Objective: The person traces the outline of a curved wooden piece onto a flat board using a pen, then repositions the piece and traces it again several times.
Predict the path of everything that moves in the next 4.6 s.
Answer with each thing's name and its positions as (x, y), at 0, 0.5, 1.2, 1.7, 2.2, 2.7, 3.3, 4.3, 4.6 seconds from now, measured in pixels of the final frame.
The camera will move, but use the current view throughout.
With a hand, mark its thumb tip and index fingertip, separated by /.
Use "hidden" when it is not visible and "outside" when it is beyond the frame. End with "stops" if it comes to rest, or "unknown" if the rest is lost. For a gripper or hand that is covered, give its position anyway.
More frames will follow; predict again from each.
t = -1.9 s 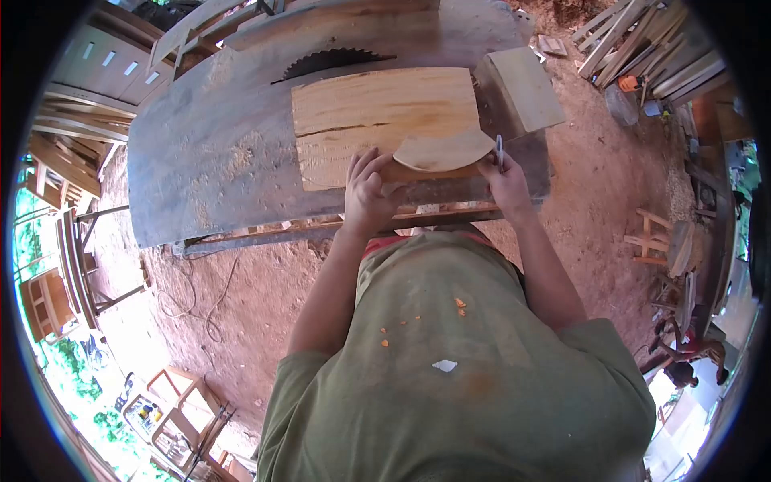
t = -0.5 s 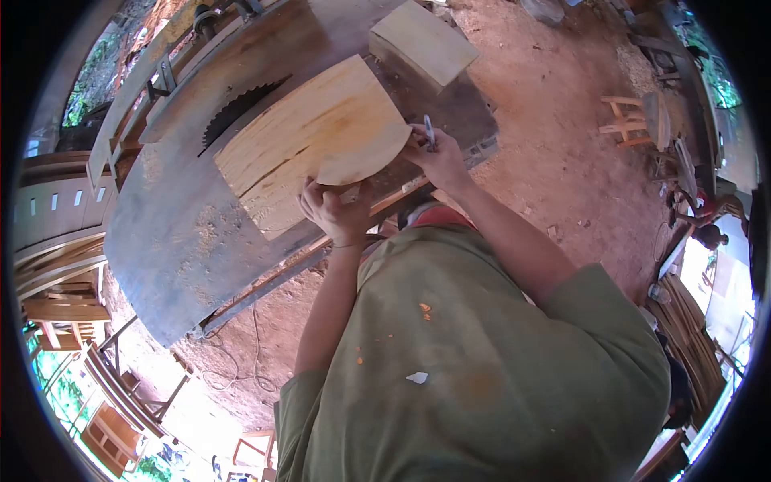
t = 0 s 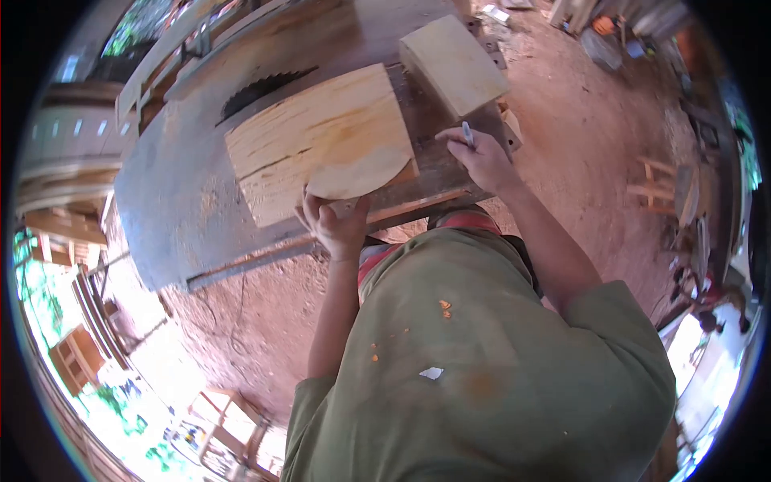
curved wooden piece: (360, 175) (377, 165) (382, 160) (364, 168) (366, 165) (369, 164) stops
blue and white pen: (467, 134) (435, 141) (437, 137) (433, 148) (417, 141) stops
left hand: (361, 194)/(335, 193) (377, 188)/(330, 189) (375, 187)/(326, 180) (373, 188)/(328, 183) (375, 187)/(329, 185) (377, 187)/(330, 180) (373, 187)/(335, 181) (373, 190)/(325, 186) (377, 189)/(322, 182)
right hand: (447, 143)/(440, 143) (409, 165)/(404, 147) (411, 161)/(403, 150) (407, 166)/(400, 147) (405, 165)/(387, 139) stops

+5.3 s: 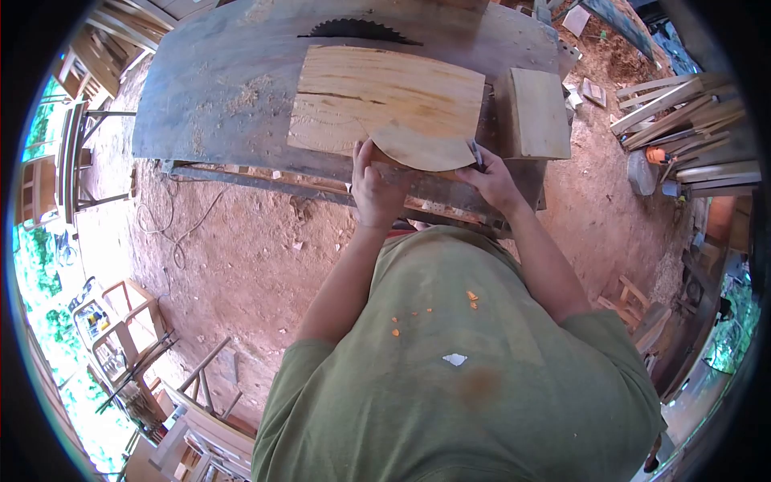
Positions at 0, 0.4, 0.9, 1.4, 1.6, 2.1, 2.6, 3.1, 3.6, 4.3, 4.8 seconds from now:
curved wooden piece: (422, 149) (423, 149) (423, 150) (421, 149) (425, 152) (430, 155) (421, 156) (428, 156) (430, 159) (436, 170) (435, 158)
blue and white pen: (477, 154) (478, 153) (478, 154) (477, 154) (507, 172) (508, 84) (555, 128) (545, 124) (422, 90) (476, 135) (471, 134)
left hand: (413, 171)/(378, 142) (416, 171)/(382, 142) (416, 173)/(381, 146) (416, 171)/(385, 150) (409, 177)/(378, 171) (469, 206)/(447, 184) (375, 159)/(362, 113) (448, 181)/(425, 166) (476, 196)/(444, 182) (398, 175)/(370, 156) (414, 174)/(381, 147)
right hand: (457, 167)/(453, 139) (455, 166)/(453, 139) (456, 164)/(453, 137) (459, 166)/(455, 139) (508, 143)/(491, 139) (491, 77)/(477, 73) (537, 106)/(525, 96) (538, 114)/(524, 104) (408, 95)/(402, 100) (453, 151)/(455, 131) (446, 138)/(450, 128)

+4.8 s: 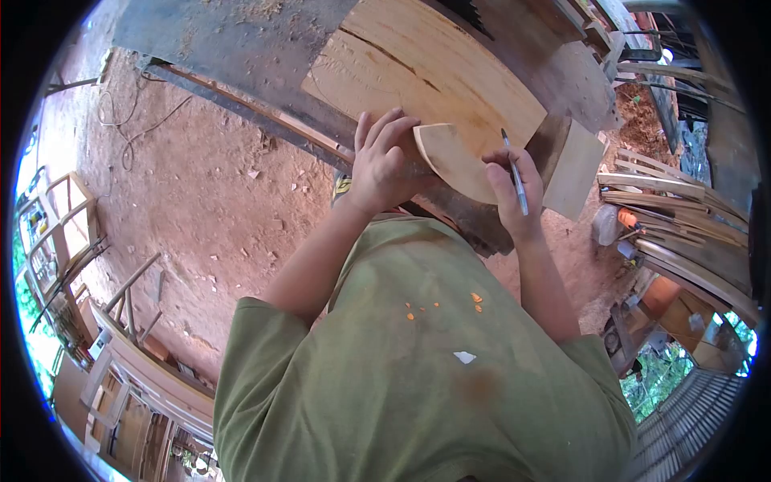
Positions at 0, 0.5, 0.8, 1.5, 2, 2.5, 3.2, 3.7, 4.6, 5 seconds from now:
curved wooden piece: (458, 166) (455, 160) (454, 157) (450, 154) (447, 155) (447, 156) (442, 163) (445, 168) (458, 177) (457, 176)
blue and white pen: (514, 172) (514, 172) (513, 171) (512, 169) (511, 171) (510, 168) (590, 188) (535, 153) (452, 106) (452, 107)
left hand: (431, 177)/(417, 141) (428, 172)/(411, 136) (429, 172)/(411, 138) (433, 170)/(417, 133) (431, 169)/(413, 127) (433, 173)/(417, 150) (463, 226)/(443, 199) (478, 243)/(456, 208) (482, 250)/(455, 221) (484, 250)/(457, 221)
right hand: (489, 165)/(494, 153) (490, 161)/(492, 151) (488, 161)/(491, 152) (488, 161)/(490, 151) (488, 162)/(489, 152) (487, 161)/(491, 149) (604, 185)/(593, 157) (527, 144)/(514, 127) (430, 112)/(425, 115) (433, 108)/(429, 112)

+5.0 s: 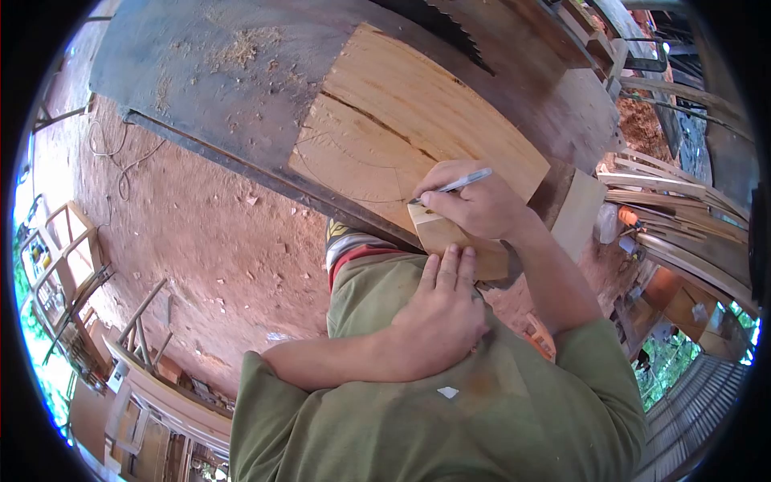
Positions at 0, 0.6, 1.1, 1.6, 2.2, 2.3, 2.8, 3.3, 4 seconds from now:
curved wooden piece: (457, 242) (458, 239) (460, 243) (462, 244) (466, 244) (465, 244) (468, 246) (471, 248) (475, 252)
blue and white pen: (452, 186) (479, 178) (493, 213) (483, 224) (498, 214) (495, 219) (524, 212) (525, 250) (513, 258)
right hand: (432, 191)/(427, 190) (459, 187)/(452, 185) (480, 209)/(469, 198) (473, 224)/(464, 211) (488, 221)/(477, 213) (485, 224)/(474, 217) (512, 223)/(506, 223) (517, 248)/(509, 235) (508, 253)/(508, 242)

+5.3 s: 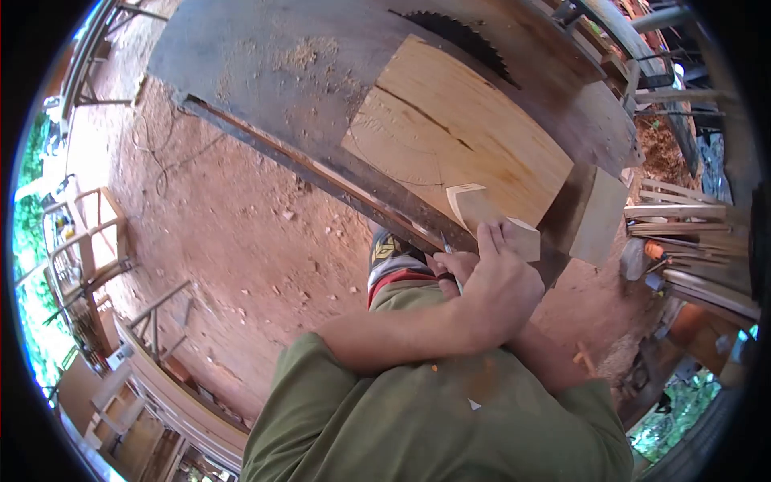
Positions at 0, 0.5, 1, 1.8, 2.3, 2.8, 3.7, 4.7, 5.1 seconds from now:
curved wooden piece: (492, 225) (490, 225) (488, 228) (510, 252) (512, 253) (514, 252) stops
blue and white pen: (454, 268) (439, 238) (439, 248) (428, 248) (500, 289) (524, 279) (549, 272) (498, 285) (510, 289)
left hand: (479, 258)/(457, 264) (511, 280)/(505, 250) (522, 297)/(510, 259) (564, 261)/(501, 227) (559, 263)/(494, 235) (559, 260)/(491, 234) (557, 257)/(492, 233) (547, 272)/(495, 236) (552, 287)/(490, 238)
right hand: (446, 258)/(476, 228) (426, 226)/(430, 220) (425, 232)/(431, 223) (425, 230)/(425, 217) (485, 270)/(484, 264) (511, 269)/(505, 262) (538, 259)/(526, 256) (502, 266)/(507, 265) (518, 269)/(518, 264)

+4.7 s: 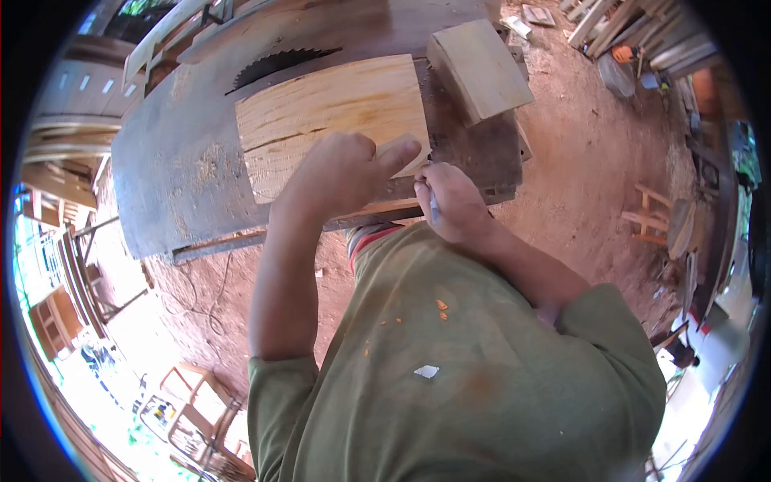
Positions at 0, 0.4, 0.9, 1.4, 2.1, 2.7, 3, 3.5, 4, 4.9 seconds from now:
curved wooden piece: (376, 166) (376, 164) (362, 164) (359, 168) (360, 171) (377, 164) (382, 160) (372, 158) (273, 140) (287, 140)
blue and white pen: (432, 200) (445, 194) (439, 195) (377, 229) (354, 218) (479, 175) (496, 171) (435, 158) (311, 124) (341, 129)
left hand: (418, 155)/(362, 172) (427, 164)/(365, 175) (419, 164)/(363, 163) (416, 172)/(371, 157) (418, 177)/(366, 166) (386, 139)/(347, 161) (364, 190)/(349, 165) (360, 182)/(341, 142) (264, 162)/(252, 135) (273, 166)/(252, 153)
right hand: (420, 183)/(425, 178) (432, 173)/(431, 169) (428, 174)/(427, 167) (362, 216)/(364, 212) (343, 208)/(340, 196) (457, 159)/(451, 151) (475, 148)/(472, 129) (406, 134)/(419, 121) (287, 122)/(303, 106) (321, 132)/(326, 114)

